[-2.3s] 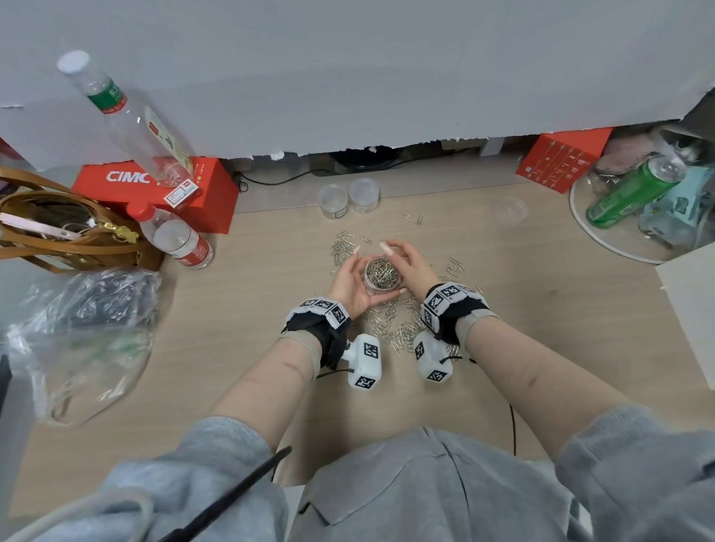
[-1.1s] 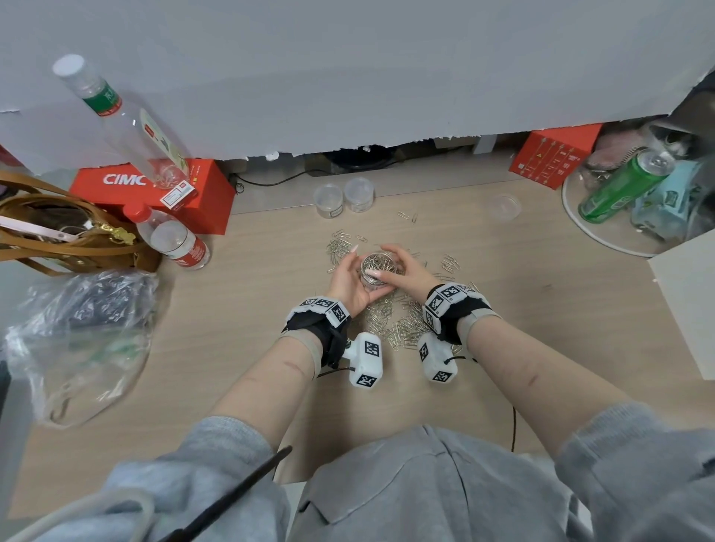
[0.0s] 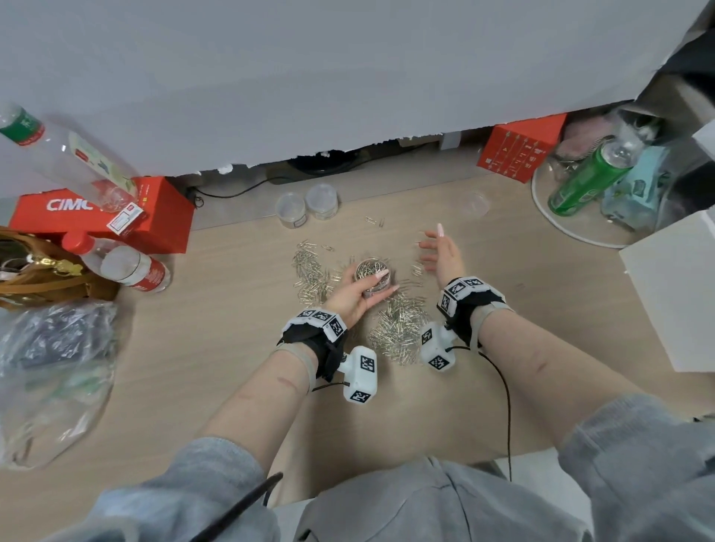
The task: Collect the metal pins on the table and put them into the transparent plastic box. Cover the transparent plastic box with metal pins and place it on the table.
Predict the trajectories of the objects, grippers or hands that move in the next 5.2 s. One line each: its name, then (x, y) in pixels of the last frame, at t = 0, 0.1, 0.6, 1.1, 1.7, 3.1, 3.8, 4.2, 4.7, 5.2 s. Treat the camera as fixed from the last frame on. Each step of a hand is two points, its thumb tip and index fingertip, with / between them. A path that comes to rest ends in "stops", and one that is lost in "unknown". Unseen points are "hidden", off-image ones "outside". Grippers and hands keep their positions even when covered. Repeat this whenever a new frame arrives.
clear round plastic box: (372, 275) (382, 272) (424, 243) (432, 242) (400, 258) (334, 263) (349, 257) (337, 250) (353, 252) (354, 241)
clear round plastic lid: (475, 204) (475, 204) (470, 207) (463, 208) (417, 212) (329, 259) (347, 254) (334, 242) (355, 239) (356, 227)
left hand: (379, 278)/(368, 259) (391, 272)/(376, 254) (441, 238)/(433, 227) (446, 231)/(442, 224) (381, 236)/(400, 239) (323, 258)/(333, 245) (329, 247)/(338, 240) (315, 227)/(352, 237) (332, 228)/(369, 252) (334, 215)/(371, 229)
right hand: (437, 235)/(421, 234) (454, 223)/(437, 228) (467, 221)/(484, 184) (459, 215)/(456, 194) (406, 208)/(419, 204) (328, 247)/(323, 250) (342, 243)/(350, 221) (320, 258)/(330, 222) (333, 238)/(360, 224) (334, 222)/(358, 218)

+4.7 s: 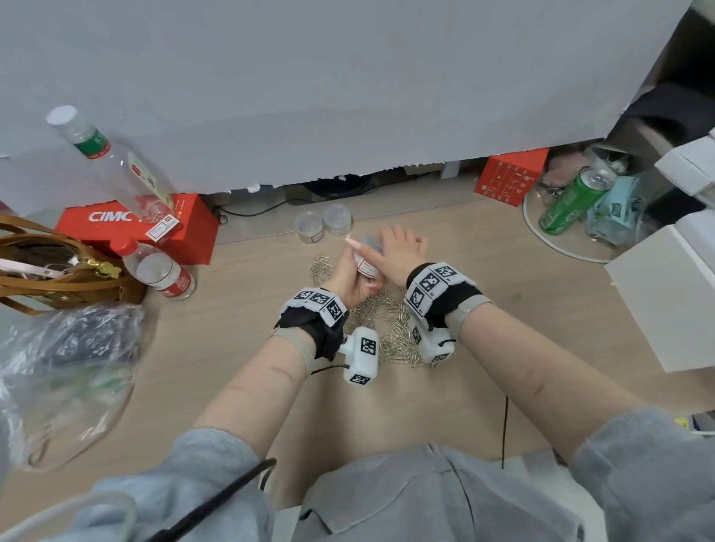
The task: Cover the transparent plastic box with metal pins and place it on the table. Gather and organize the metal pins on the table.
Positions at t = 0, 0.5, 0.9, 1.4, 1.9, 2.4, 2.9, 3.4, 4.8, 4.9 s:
clear round plastic box: (368, 262) (369, 250) (393, 243) (421, 220) (415, 211) (406, 207) stops
clear round plastic lid: (371, 248) (372, 237) (396, 228) (407, 216) (416, 207) (407, 203) stops
pile of metal pins: (387, 320) (387, 320) (387, 320) (387, 320) (387, 320) (387, 320) (407, 306) (383, 310) (390, 313) (388, 314)
left hand: (352, 236)/(385, 257) (355, 224)/(387, 236) (380, 217)/(406, 237) (406, 195)/(434, 210) (383, 219)/(392, 224) (352, 224)/(360, 224) (346, 237)/(360, 238) (322, 255)/(326, 255) (352, 280)/(352, 264) (338, 284)/(335, 267)
right hand: (355, 242)/(376, 234) (356, 229)/(375, 227) (386, 223)/(398, 221) (416, 197)/(422, 195) (411, 223)/(414, 194) (398, 221)/(382, 207) (388, 267)/(374, 251) (379, 273)/(375, 255) (418, 289)/(421, 272) (420, 289)/(425, 271)

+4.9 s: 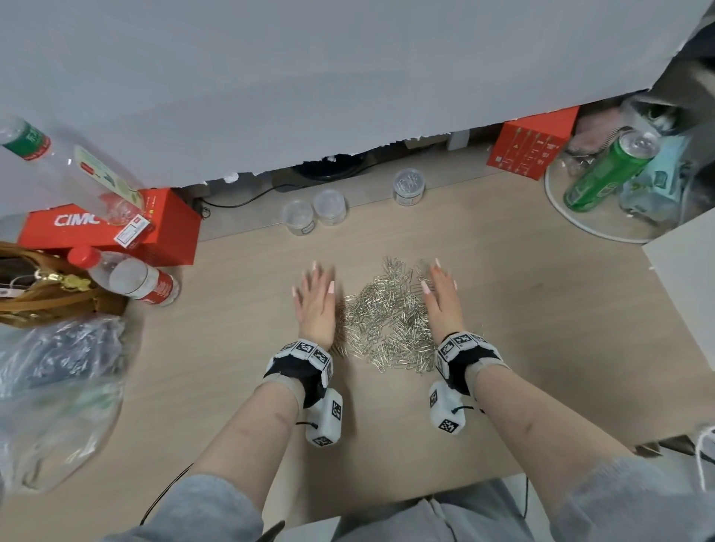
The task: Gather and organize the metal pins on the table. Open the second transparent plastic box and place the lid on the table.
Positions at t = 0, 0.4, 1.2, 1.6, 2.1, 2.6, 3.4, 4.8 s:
clear round plastic box: (330, 207) (330, 207) (330, 207) (330, 207) (330, 207) (330, 207) (330, 207) (334, 224)
pile of metal pins: (388, 320) (394, 318) (401, 318) (403, 306) (406, 313) (405, 316) (411, 297) (416, 314)
left hand: (332, 284)/(329, 263) (362, 298)/(347, 275) (346, 322)/(337, 301) (393, 321)/(369, 298) (405, 341)/(362, 287) (401, 387)/(368, 302) (426, 344)/(389, 279) (318, 211)/(334, 215)
right hand: (425, 284)/(431, 262) (409, 283)/(424, 261) (460, 299)/(459, 280) (426, 296)/(428, 274) (426, 302)/(435, 263) (444, 379)/(432, 293) (416, 310)/(421, 255) (329, 212)/(337, 200)

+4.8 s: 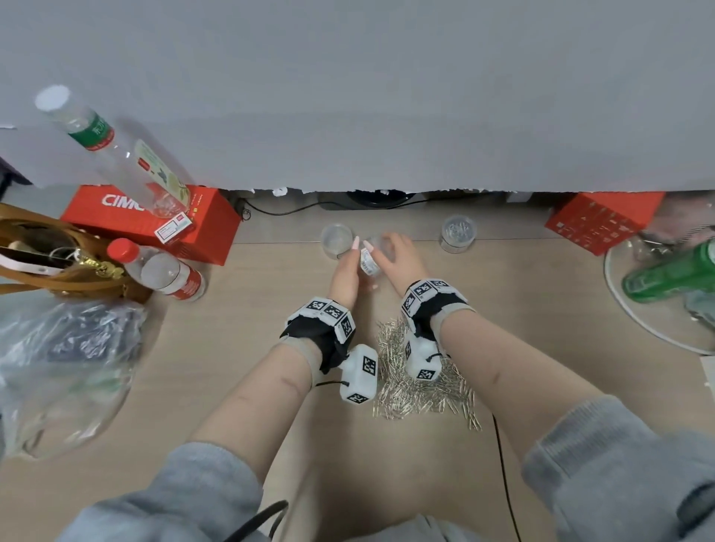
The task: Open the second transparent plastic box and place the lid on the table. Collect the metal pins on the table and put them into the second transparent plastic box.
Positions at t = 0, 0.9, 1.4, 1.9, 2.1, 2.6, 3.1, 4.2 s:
clear round plastic box: (372, 258) (442, 334) (442, 344) (423, 351) (421, 350) (391, 354) (351, 367) (369, 350)
clear round plastic lid: (378, 247) (449, 325) (463, 331) (507, 329) (510, 321) (514, 303) stops
pile of metal pins: (416, 382) (416, 382) (416, 382) (416, 382) (416, 382) (416, 382) (407, 365) (408, 366)
left hand: (359, 246)/(375, 250) (420, 319)/(456, 342) (425, 337)/(457, 351) (405, 339)/(435, 350) (408, 337)/(436, 349) (362, 346)/(404, 358) (321, 355)/(360, 371) (345, 327)/(379, 352)
right hand: (371, 248)/(380, 235) (456, 333)/(436, 302) (476, 324)/(459, 304) (526, 322)/(508, 324) (532, 310)/(514, 312) (500, 323)/(494, 325) (403, 402)/(420, 323) (429, 355)/(421, 342)

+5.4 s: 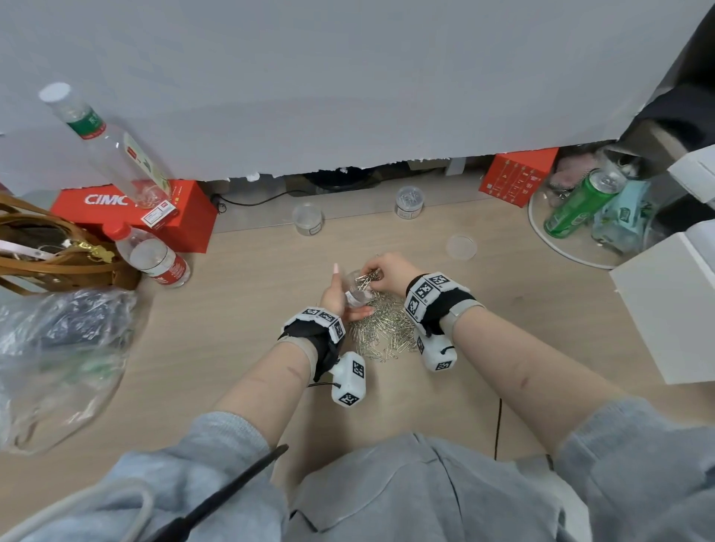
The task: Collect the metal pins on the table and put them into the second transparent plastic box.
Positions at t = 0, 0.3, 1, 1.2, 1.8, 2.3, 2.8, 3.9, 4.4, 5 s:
clear round plastic box: (359, 289) (366, 288) (361, 282) (360, 281) (334, 294) (327, 300) (329, 303) (337, 302) (352, 291) (355, 290)
small bunch of metal pins: (370, 277) (369, 275) (361, 278) (360, 278) (333, 291) (326, 297) (329, 300) (337, 299) (352, 290) hidden
small bunch of metal pins: hidden hidden hidden hidden hidden hidden hidden (391, 286) (376, 269) (355, 280)
left hand: (340, 265)/(362, 282) (355, 267)/(381, 289) (347, 267)/(371, 274) (346, 267)/(370, 275) (318, 281)/(333, 288) (310, 291)/(335, 295) (311, 293)/(333, 297) (318, 290)/(334, 296) (336, 276)/(354, 286) (344, 277)/(365, 283)
right hand: (371, 285)/(361, 276) (370, 282)/(359, 278) (370, 266)/(361, 264) (367, 264)/(361, 260) (388, 275)/(396, 250) (357, 320)/(351, 271) (370, 335)/(357, 304) (389, 293)/(382, 284) (373, 277)/(365, 267) (363, 284)/(349, 276)

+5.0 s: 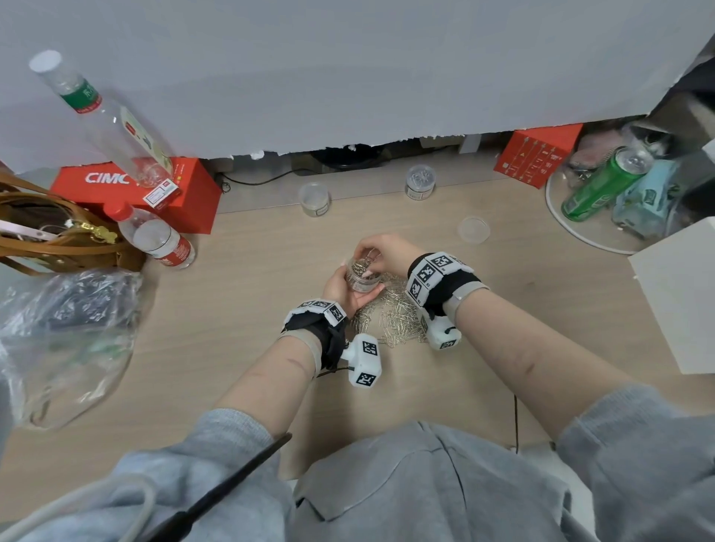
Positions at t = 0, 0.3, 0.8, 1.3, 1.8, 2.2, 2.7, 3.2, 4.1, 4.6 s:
clear round plastic box: (363, 274) (365, 270) (362, 265) (346, 272) (327, 296) (323, 296) (317, 299) (301, 303) (355, 290) (362, 295)
pile of metal pins: (393, 313) (393, 313) (393, 313) (398, 300) (387, 302) (386, 301) (375, 307) (413, 301) (393, 300) (397, 293)
left hand: (352, 260)/(373, 267) (354, 262)/(374, 269) (340, 254)/(365, 266) (326, 262)/(354, 269) (309, 290)/(328, 292) (305, 288)/(325, 290) (300, 289)/(320, 293) (281, 294)/(303, 297) (338, 276)/(357, 284) (346, 283)/(365, 293)
right hand: (372, 268)/(357, 260) (372, 248)/(362, 247) (389, 247)/(383, 254) (418, 257)/(406, 246) (383, 251)/(369, 238) (374, 265)/(365, 266) (376, 257)/(368, 263) (324, 322)/(330, 280) (399, 301)/(413, 267) (389, 327)/(421, 275)

